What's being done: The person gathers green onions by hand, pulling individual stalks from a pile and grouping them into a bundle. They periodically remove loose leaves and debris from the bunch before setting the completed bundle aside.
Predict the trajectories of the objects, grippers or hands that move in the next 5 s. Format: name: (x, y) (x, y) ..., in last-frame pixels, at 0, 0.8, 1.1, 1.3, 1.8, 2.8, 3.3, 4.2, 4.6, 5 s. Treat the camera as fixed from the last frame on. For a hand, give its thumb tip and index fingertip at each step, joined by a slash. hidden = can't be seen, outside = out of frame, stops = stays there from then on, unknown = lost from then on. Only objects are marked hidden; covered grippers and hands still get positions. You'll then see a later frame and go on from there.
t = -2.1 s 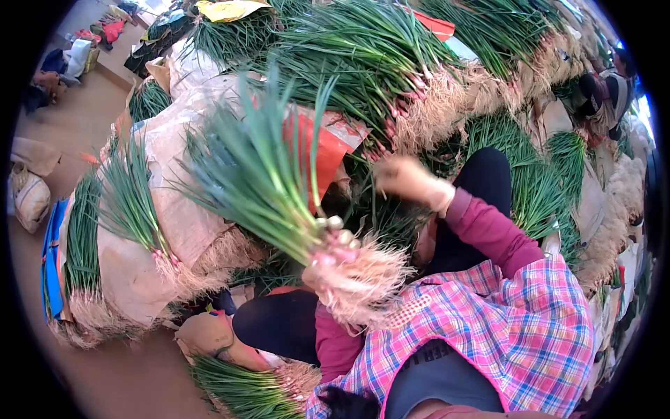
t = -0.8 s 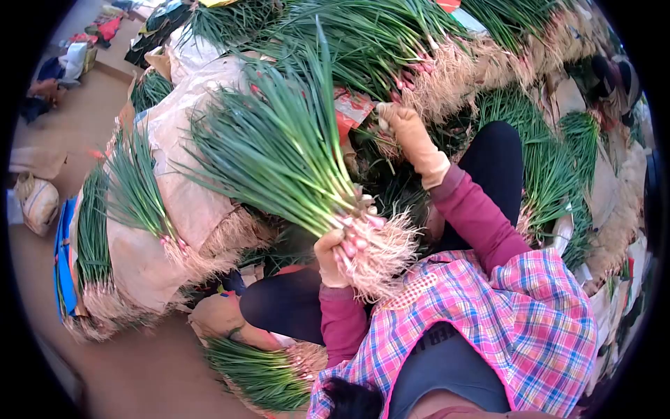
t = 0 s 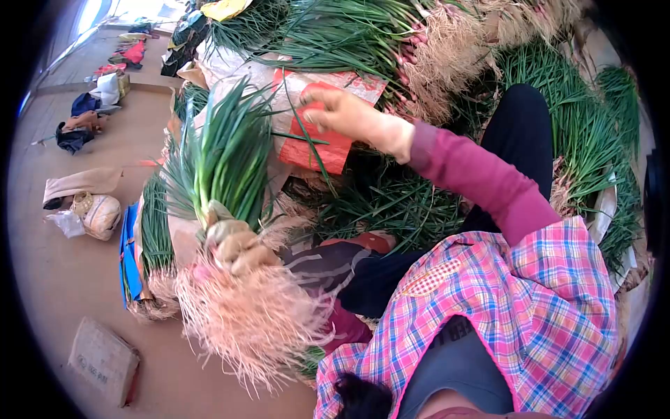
large bunch of green onions: (228, 199) (174, 276) (166, 319) (184, 337) (211, 330) (227, 307) (207, 331) (206, 343) (302, 185) (339, 170)
left hand: (200, 310)/(198, 236) (193, 400)/(165, 355) outside/(167, 389) outside/(183, 406) outside/(205, 408) (212, 411)/(197, 378) (200, 414)/(180, 370) (236, 418)/(225, 375) (363, 230)/(373, 205) (397, 205)/(407, 196)
right hand: (303, 114)/(299, 98) (352, 174)/(353, 175) (371, 165)/(373, 167) (303, 111)/(301, 111) (272, 106)/(264, 100) (309, 68)/(307, 71) (327, 194)/(319, 187) (324, 190)/(326, 197) (395, 171)/(397, 166) (339, 146)/(343, 147)

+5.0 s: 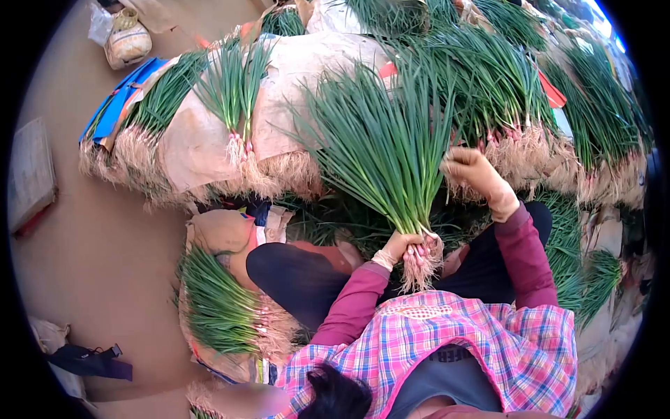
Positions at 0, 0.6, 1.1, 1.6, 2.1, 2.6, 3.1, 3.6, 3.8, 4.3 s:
right hand: (441, 156)/(441, 159) (396, 94)/(399, 92) (368, 118)/(379, 115) (365, 110)/(366, 101) (367, 119)/(374, 105) (367, 116)/(375, 114) (371, 109)/(376, 109) (371, 101)/(373, 99) (369, 110)/(377, 105) (381, 118)/(376, 111)

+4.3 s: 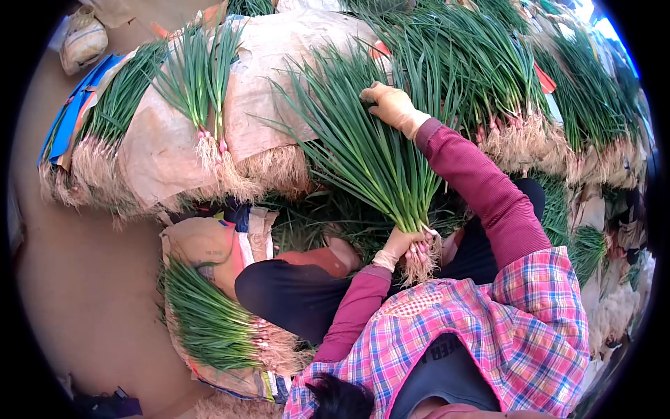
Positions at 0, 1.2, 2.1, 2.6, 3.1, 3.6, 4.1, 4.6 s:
right hand: (371, 105)/(365, 97) (381, 122)/(373, 112) (423, 110)/(417, 108) (408, 105)/(414, 97) (418, 98)/(419, 95) (417, 92)/(415, 92) (490, 170)/(483, 157) (414, 86)/(417, 86)

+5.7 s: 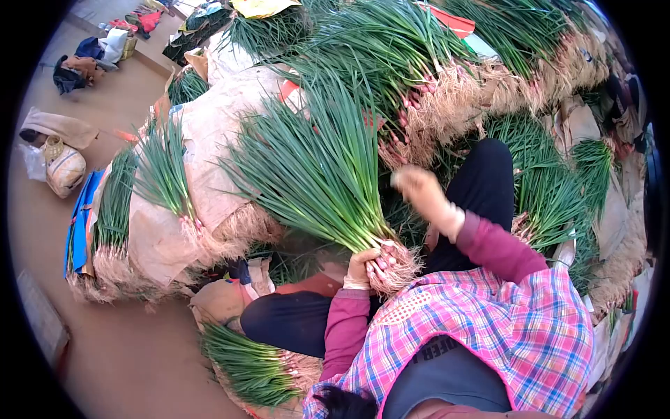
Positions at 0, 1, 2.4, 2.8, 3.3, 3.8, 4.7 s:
large bunch of green onions: (330, 189) (326, 200) (216, 403) (262, 389) (244, 370) (246, 360) (246, 360)
left hand: (373, 249)/(388, 238) (361, 259)/(378, 230) (245, 407)/(245, 397) (282, 390)/(283, 390) (289, 385)/(290, 384) (258, 373)/(250, 379) (384, 161)/(388, 159)
right hand: (396, 157)/(395, 156) (409, 63)/(405, 65) (237, 408)/(219, 394) (288, 379)/(276, 364) (290, 385)/(281, 376) (312, 215)/(306, 209) (393, 151)/(390, 153)

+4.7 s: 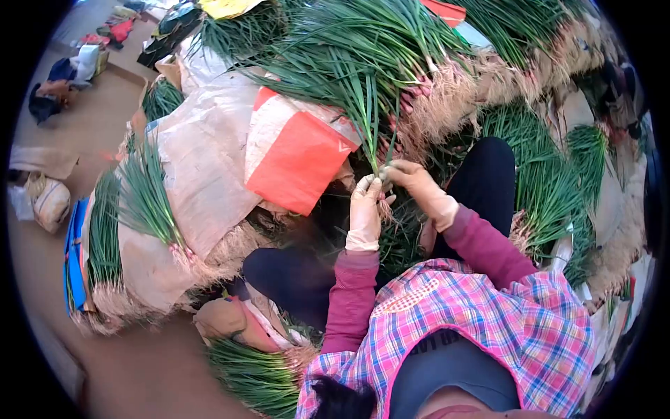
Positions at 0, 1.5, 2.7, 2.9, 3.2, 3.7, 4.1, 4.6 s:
small bunch of green onions: (372, 152) (332, 168) (306, 188) (308, 186) (315, 191) (274, 200) (310, 179) (275, 218)
left hand: (376, 179)/(380, 176) (356, 203)/(367, 195) (358, 205)/(360, 194) (358, 207)/(359, 192) (350, 210)/(359, 195) (313, 215)/(313, 197) (367, 194)/(361, 188) (332, 209)/(326, 197)
right hand: (385, 168)/(382, 169) (364, 152)/(360, 153) (356, 169)/(351, 171) (346, 174)/(345, 175) (358, 171)/(350, 176) (404, 87)/(412, 84) (368, 148)/(369, 150) (389, 87)/(395, 85)

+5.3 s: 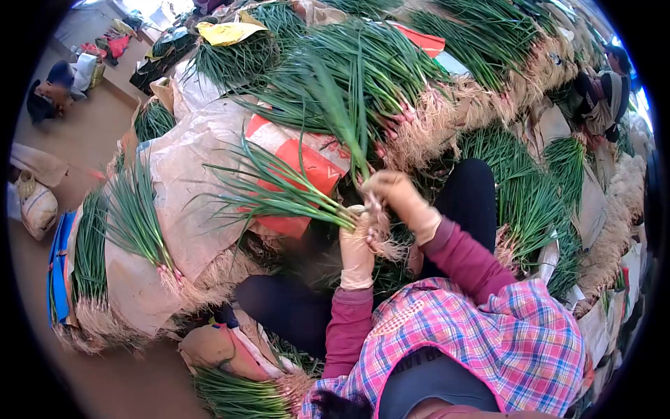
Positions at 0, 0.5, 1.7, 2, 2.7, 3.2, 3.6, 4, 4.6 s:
small bunch of green onions: (309, 204) (310, 209) (271, 215) (282, 196) (324, 183) (313, 190) (319, 187) (286, 201) (298, 204)
left hand: (370, 212)/(365, 208) (360, 228)/(354, 224) (311, 216)/(304, 199) (325, 204)/(324, 195) (375, 205)/(373, 199) (359, 208)/(362, 205) (360, 217)/(366, 200) (340, 211)/(337, 195) (363, 212)/(356, 209)
right hand: (362, 193)/(361, 192) (339, 187)/(340, 188) (512, 172)/(508, 175) (463, 106)/(465, 108) (373, 169)/(371, 171) (364, 150)/(351, 152) (359, 151)/(359, 152) (398, 93)/(402, 92) (346, 163)/(344, 164)

